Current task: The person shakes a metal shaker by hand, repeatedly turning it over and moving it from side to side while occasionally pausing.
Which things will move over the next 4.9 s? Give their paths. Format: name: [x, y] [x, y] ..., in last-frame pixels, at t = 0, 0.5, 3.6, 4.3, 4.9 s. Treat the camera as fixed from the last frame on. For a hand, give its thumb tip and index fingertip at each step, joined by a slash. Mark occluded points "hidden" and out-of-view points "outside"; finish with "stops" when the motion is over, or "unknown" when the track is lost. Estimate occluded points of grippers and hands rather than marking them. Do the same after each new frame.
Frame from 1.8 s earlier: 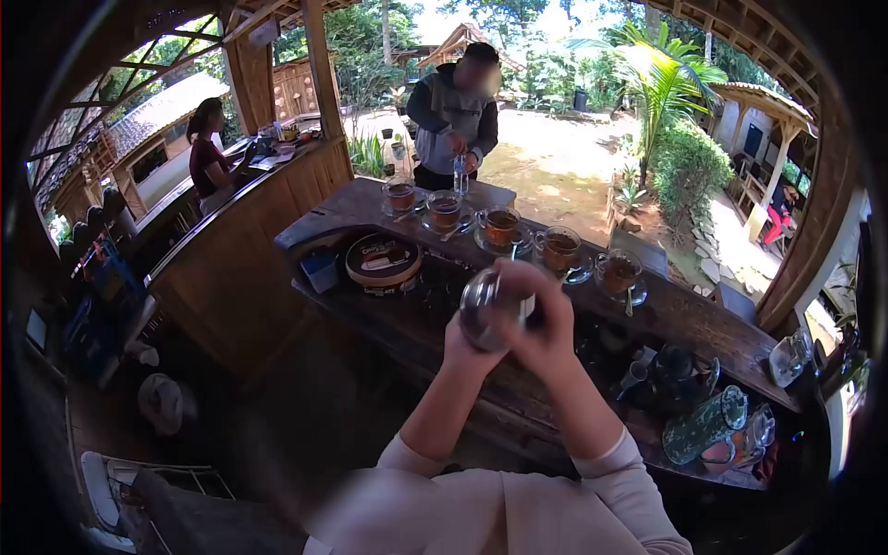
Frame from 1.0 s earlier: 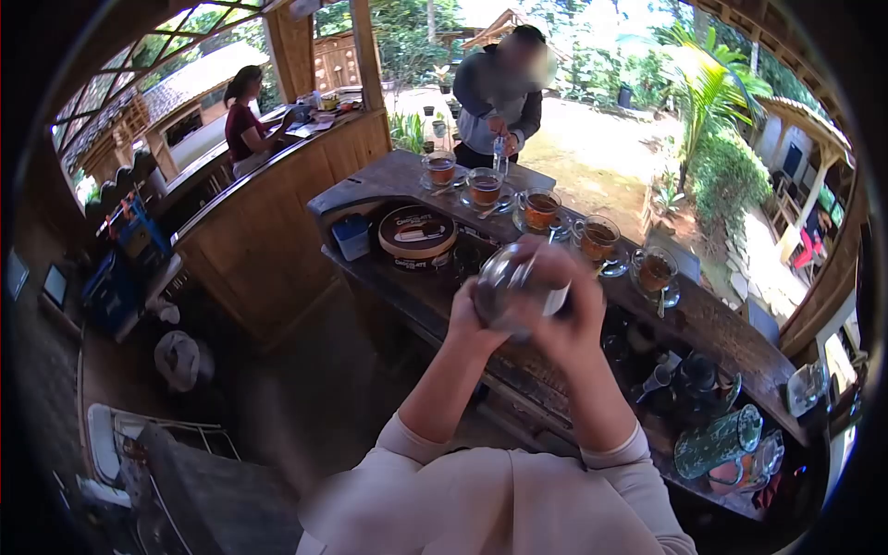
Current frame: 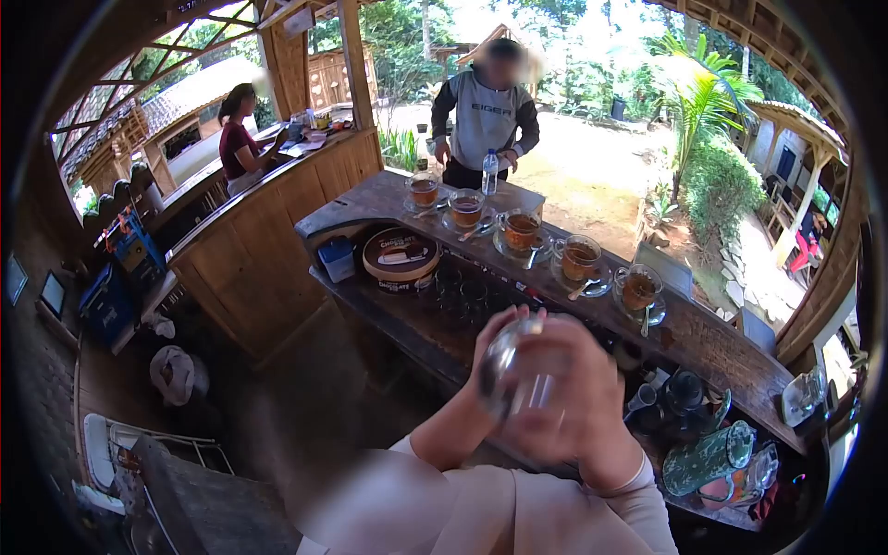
stainless steel cocktail shaker: [522, 375] [491, 409] [456, 388] [503, 385] [493, 367]
left hand: [505, 309]/[519, 308] [467, 293]/[489, 295] [462, 278]/[495, 285] [498, 284]/[540, 288] [497, 292]/[527, 292]
right hand: [520, 417]/[515, 398] [495, 533]/[469, 543] [433, 458]/[412, 462] [482, 461]/[469, 467] [472, 418]/[463, 401]

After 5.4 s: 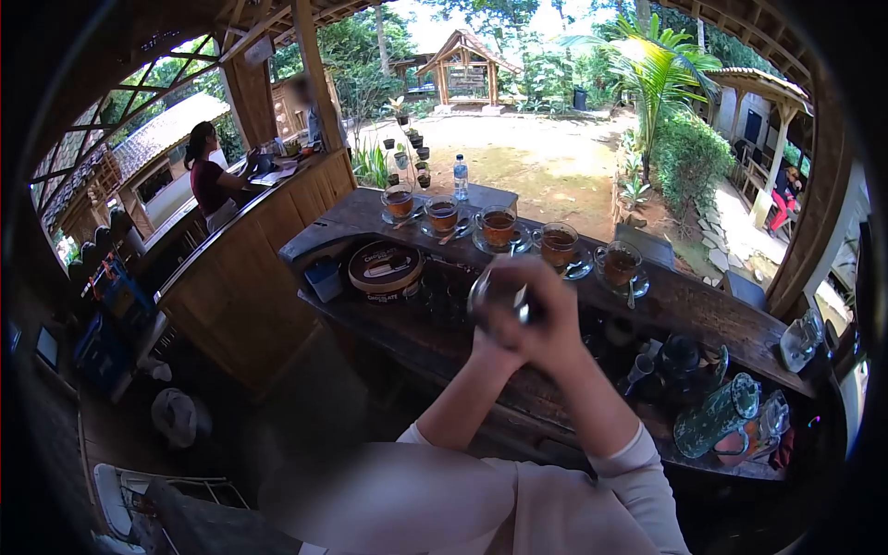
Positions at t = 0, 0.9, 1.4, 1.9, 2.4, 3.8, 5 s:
stainless steel cocktail shaker: [502, 298] [607, 313] [691, 319] [796, 462] hidden hidden [691, 422]
left hand: [500, 290]/[518, 282] [578, 296]/[604, 287] [655, 297]/[681, 302] [807, 344]/[821, 373] unknown
right hand: [493, 332]/[496, 302] [604, 318]/[632, 283] [698, 334]/[732, 311] unknown

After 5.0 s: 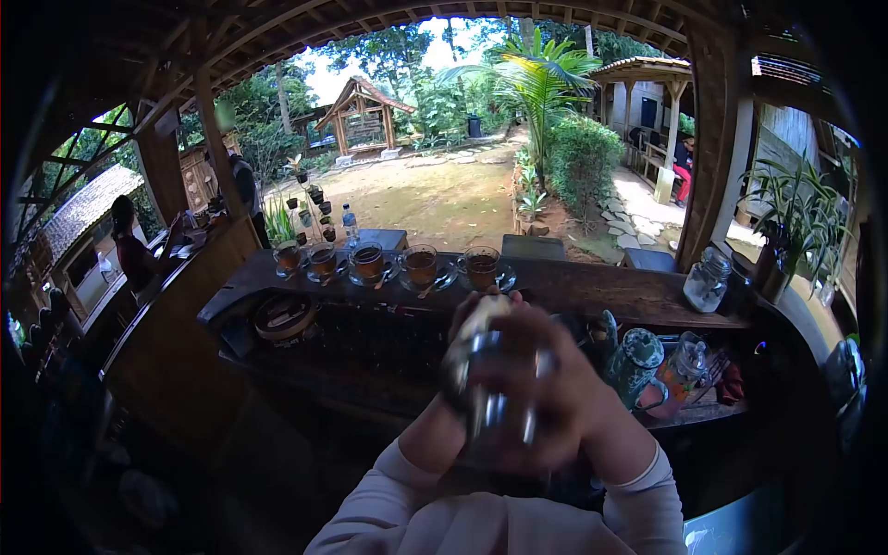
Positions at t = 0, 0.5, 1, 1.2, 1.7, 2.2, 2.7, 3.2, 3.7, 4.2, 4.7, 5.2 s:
stainless steel cocktail shaker: [497, 368] [401, 307] [329, 311] [250, 394] [234, 396] [248, 349] [272, 338] [257, 323] [251, 387] [244, 419] [244, 393] [310, 345]
left hand: [467, 297]/[497, 287] [395, 326]/[418, 315] [320, 338]/[338, 326] [238, 337]/[247, 319] [219, 372]/[226, 354] [253, 368]/[262, 353] [268, 353]/[276, 342] [243, 337]/[251, 321] [229, 359]/[236, 345] [221, 355]/[229, 342] [233, 327]/[246, 315] [299, 291]/[316, 281]
right hand: [494, 433]/[484, 391] [383, 345]/[396, 269] [310, 348]/[313, 282] [274, 462]/[233, 428] [227, 425]/[202, 395] [247, 399]/[225, 334] [255, 374]/[255, 315] [234, 370]/[227, 295] [257, 432]/[228, 386] [259, 459]/[227, 435] [270, 459]/[232, 430] [310, 395]/[282, 331]

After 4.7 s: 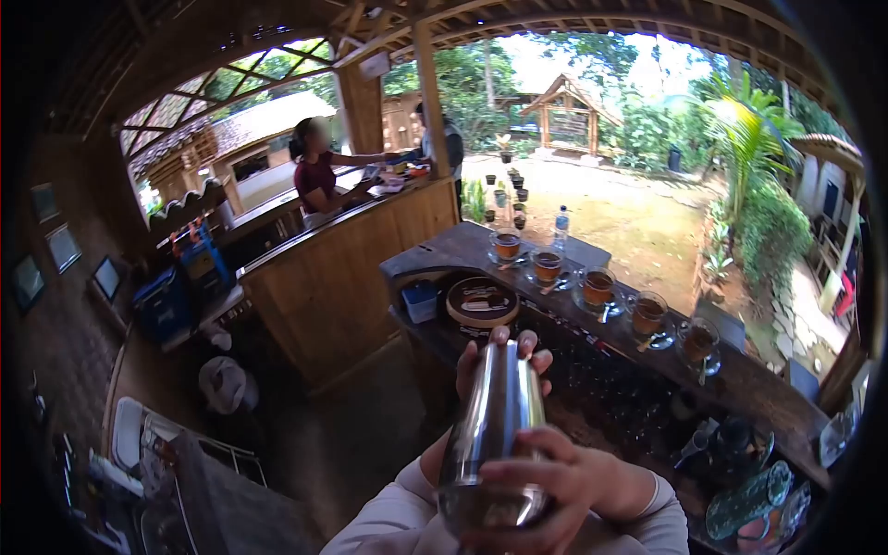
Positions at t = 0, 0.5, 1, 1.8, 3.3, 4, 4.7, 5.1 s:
stainless steel cocktail shaker: [495, 441] [590, 405] [681, 379] [798, 495] hidden hidden [788, 476] [680, 399]
left hand: [481, 336]/[511, 332] [581, 327]/[606, 325] [669, 357]/[691, 361] [830, 388]/[839, 403] unknown
right hand: [513, 536]/[492, 507] [568, 461]/[591, 395] [664, 423]/[717, 377] unknown

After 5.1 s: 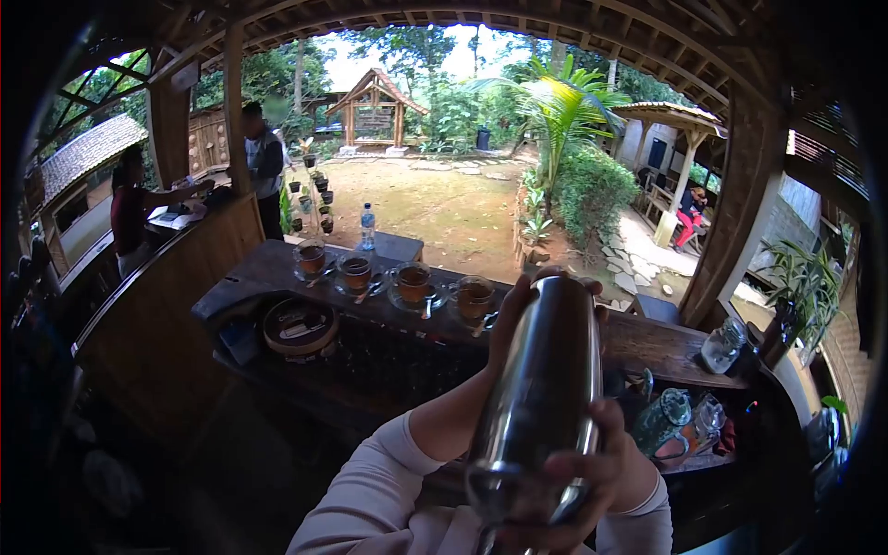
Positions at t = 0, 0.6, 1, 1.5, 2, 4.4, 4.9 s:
stainless steel cocktail shaker: [542, 405] [424, 322] [377, 339] [362, 335] [385, 329] [327, 393] [358, 364]
left hand: [526, 269]/[586, 280] [423, 326]/[444, 312] [382, 307]/[410, 303] [358, 322]/[385, 313] [370, 343]/[389, 335] [327, 318]/[364, 312] [355, 327]/[382, 317]
right hand: [538, 490]/[550, 478] [395, 361]/[410, 309] [362, 388]/[362, 346] [332, 378]/[326, 345] [347, 366]/[365, 315] [333, 496]/[302, 466] [342, 426]/[325, 394]

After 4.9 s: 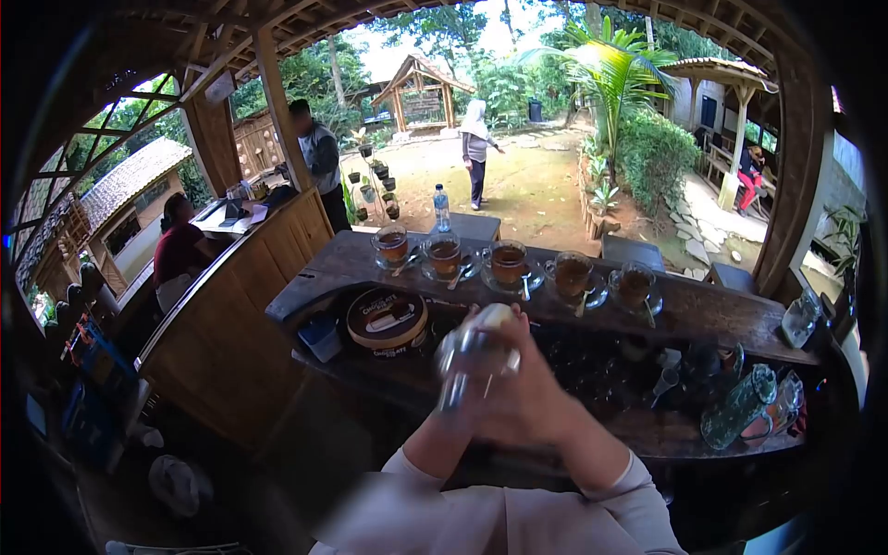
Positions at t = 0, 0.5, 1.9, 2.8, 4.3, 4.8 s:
stainless steel cocktail shaker: [477, 361] [478, 340] [449, 411] [402, 399] [601, 408] [745, 372]
left hand: [464, 318]/[492, 304] [458, 325]/[481, 310] [455, 342]/[473, 335] [399, 355]/[430, 347] [559, 309]/[619, 310] [700, 309]/[726, 305]
right hand: [471, 435]/[454, 404] [464, 388]/[454, 348] [430, 477]/[401, 479] [388, 442]/[377, 420] [599, 514]/[615, 532] [744, 451]/[774, 436]

